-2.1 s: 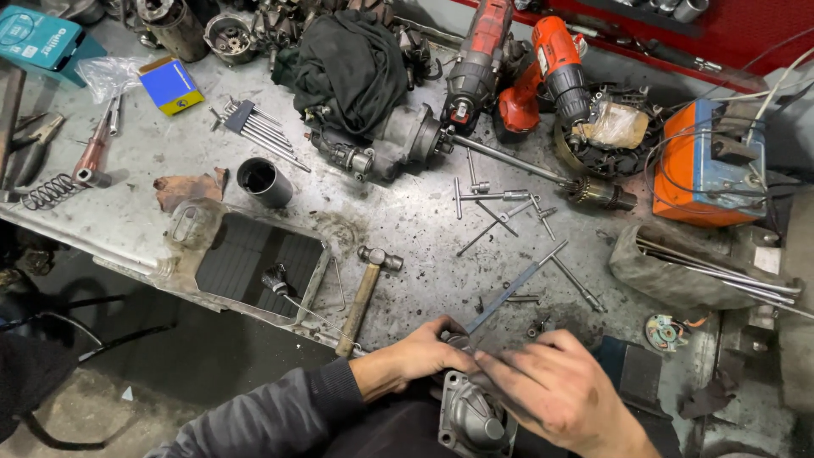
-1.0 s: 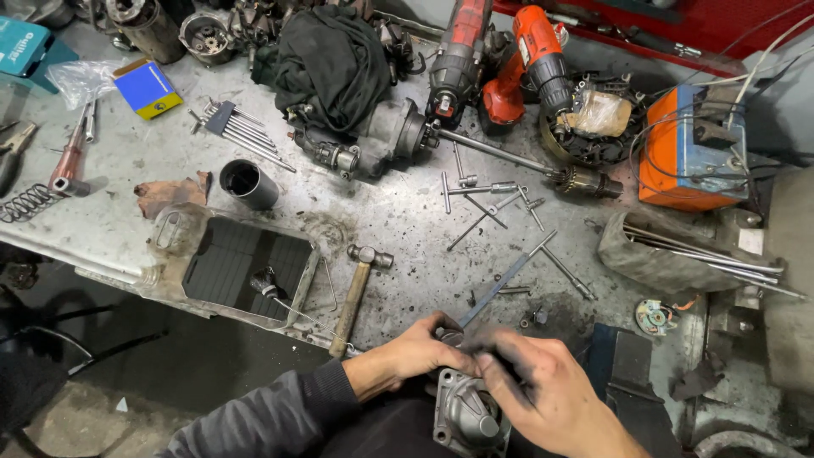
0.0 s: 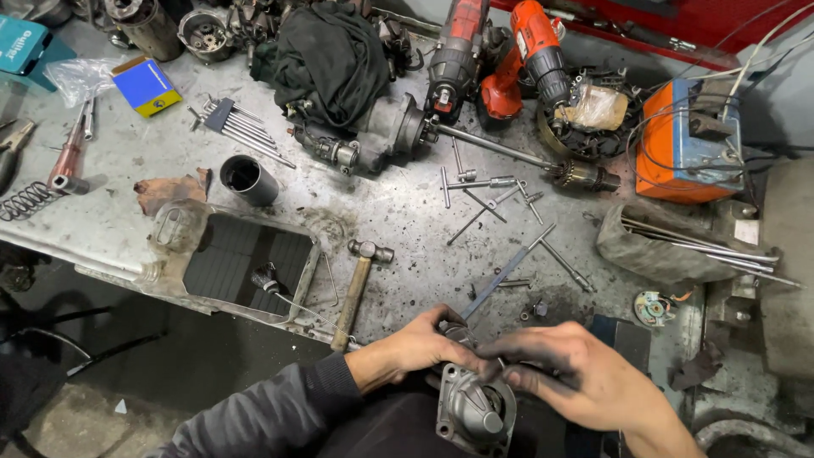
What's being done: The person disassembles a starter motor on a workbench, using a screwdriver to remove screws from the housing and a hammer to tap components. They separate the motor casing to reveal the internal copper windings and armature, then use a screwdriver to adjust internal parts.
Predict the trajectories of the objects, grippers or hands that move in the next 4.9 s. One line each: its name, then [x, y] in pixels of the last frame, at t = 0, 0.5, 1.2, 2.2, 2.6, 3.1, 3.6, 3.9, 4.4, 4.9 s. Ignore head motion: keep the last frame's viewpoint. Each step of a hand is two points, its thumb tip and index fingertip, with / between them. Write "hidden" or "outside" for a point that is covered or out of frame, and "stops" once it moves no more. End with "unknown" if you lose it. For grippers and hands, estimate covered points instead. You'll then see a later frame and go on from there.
starter motor with silver housing: [473, 398] [474, 399] [476, 396] [474, 398] [474, 396] [473, 394] [473, 379] [464, 317] [452, 273] [459, 292]
long L-shaped hex key: [500, 363] [502, 356] [505, 347] [499, 364] [498, 358] [496, 351] [493, 310] [491, 290] [489, 263] [507, 307]
left hand: [476, 365]/[465, 328] [481, 367]/[465, 326] [480, 362]/[464, 328] [479, 366]/[464, 330] [479, 366]/[463, 330] [475, 357]/[466, 328] [478, 343]/[466, 315] [464, 291]/[442, 260] [457, 254]/[426, 226] [472, 292]/[436, 236]
right hand: [508, 378]/[491, 356] [494, 352]/[479, 316] [493, 350]/[517, 350] [531, 385]/[492, 349] [505, 371]/[498, 341] [503, 363]/[483, 344] [492, 339]/[509, 326] [507, 296]/[515, 288] [509, 279]/[514, 268] [535, 320]/[537, 319]

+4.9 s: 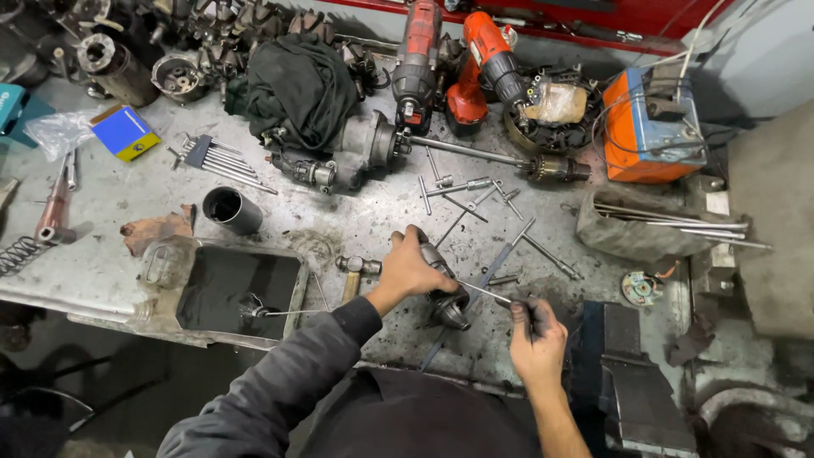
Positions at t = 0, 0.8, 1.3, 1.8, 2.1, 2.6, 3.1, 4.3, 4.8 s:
starter motor with silver housing: [441, 286] [453, 294] [455, 294] [457, 296] [455, 297] [453, 294] [455, 296] [449, 296] [441, 303]
long L-shaped hex key: [487, 294] [490, 308] [493, 306] [495, 306] [496, 310] [492, 302] [493, 303] [501, 320] [501, 320]
left hand: [453, 284]/[414, 236] [463, 302]/[424, 238] [466, 300]/[425, 239] [466, 300]/[425, 241] [465, 300]/[425, 241] [463, 300]/[425, 241] [464, 302]/[424, 241] [461, 300]/[422, 254] [456, 318]/[421, 267]
right hand: [515, 303]/[518, 302] [518, 326]/[523, 314] [527, 321]/[525, 310] [524, 321]/[527, 313] [514, 330]/[523, 313] [515, 322]/[520, 324] [514, 322]/[514, 334] [488, 356]/[505, 341] [493, 314]/[498, 301]

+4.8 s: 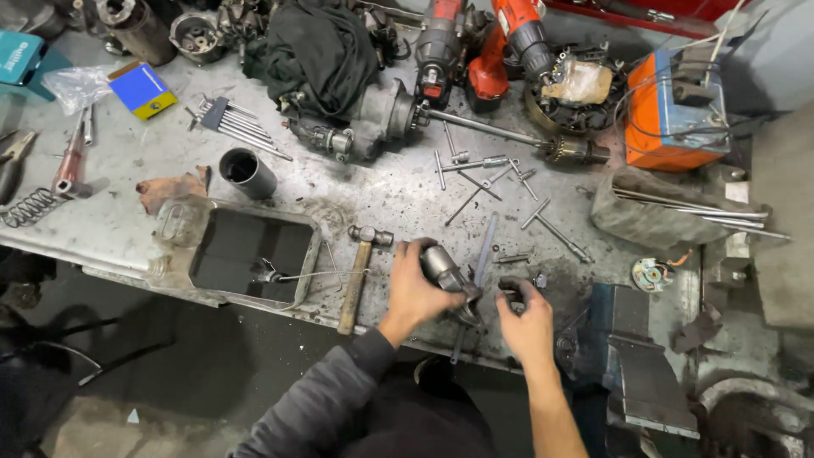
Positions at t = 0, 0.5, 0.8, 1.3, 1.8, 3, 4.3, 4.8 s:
starter motor with silver housing: [449, 280] [418, 353] [367, 378] [321, 390] [324, 391] [432, 357] [445, 313] [452, 300]
left hand: [463, 295]/[430, 244] [425, 407]/[427, 345] [377, 428]/[378, 367] [337, 440]/[330, 376] [336, 440]/[334, 377] [426, 402]/[443, 344] [460, 327]/[435, 271] [458, 271]/[434, 258]
right hand: [499, 295]/[505, 283] [489, 318]/[496, 288] [445, 317]/[451, 269] [388, 327]/[403, 272] [391, 342]/[399, 315] [512, 328]/[525, 328] [498, 319]/[499, 313] [480, 333]/[483, 323]

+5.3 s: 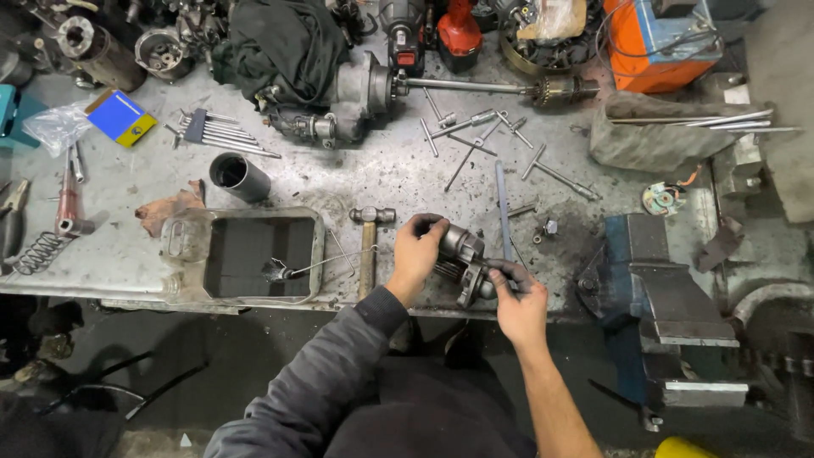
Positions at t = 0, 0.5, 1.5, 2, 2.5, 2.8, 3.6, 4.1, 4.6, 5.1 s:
long L-shaped hex key: [518, 253] [518, 253] [518, 253] [518, 253] [522, 256] [530, 243] [529, 238] [529, 234] [570, 207] [595, 202]
left hand: [444, 220]/[443, 219] [442, 219]/[441, 219] [452, 246]/[440, 218] [445, 237]/[440, 219] stops
right hand: [494, 270]/[492, 263] [487, 267]/[488, 257] [470, 265]/[475, 255] [532, 272]/[543, 264] [532, 275]/[541, 264] [536, 267]/[554, 259] [535, 269]/[547, 255] [533, 269]/[548, 267] [582, 230]/[573, 232] [587, 239]/[586, 236]

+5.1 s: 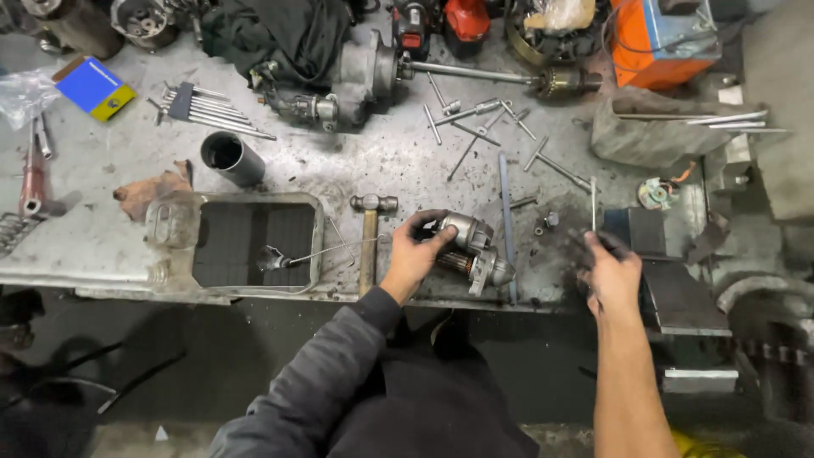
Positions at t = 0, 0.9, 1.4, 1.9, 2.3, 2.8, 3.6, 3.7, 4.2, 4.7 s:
long L-shaped hex key: [593, 207] [563, 237] [569, 255] [520, 264] [515, 267] [516, 267] [520, 263] [519, 261] [521, 262] [519, 268]
right hand: [587, 244]/[585, 240] [581, 254]/[572, 253] [568, 281]/[565, 279] [555, 285]/[557, 272] [550, 286]/[552, 273] [551, 287]/[553, 271] [542, 271]/[544, 266] [539, 267]/[541, 261] [526, 262]/[548, 252] [552, 281]/[549, 277]

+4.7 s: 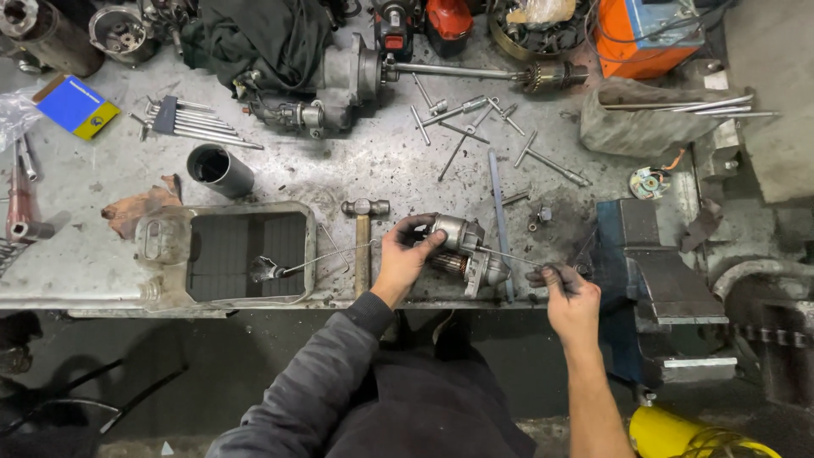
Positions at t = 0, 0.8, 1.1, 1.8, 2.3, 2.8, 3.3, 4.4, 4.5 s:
left hand: [442, 234]/[435, 222] [441, 236]/[434, 225] [440, 237]/[433, 227] [440, 236]/[429, 232] [440, 235]/[424, 233] [440, 235]/[420, 236] [441, 236]/[418, 237] stops
right hand: [546, 269]/[543, 265] [552, 269]/[540, 281] [548, 269]/[542, 252] [553, 277]/[539, 264] [549, 270]/[540, 267] [545, 275]/[545, 267] [543, 280]/[546, 261] [544, 276]/[548, 280] [546, 272]/[539, 294]

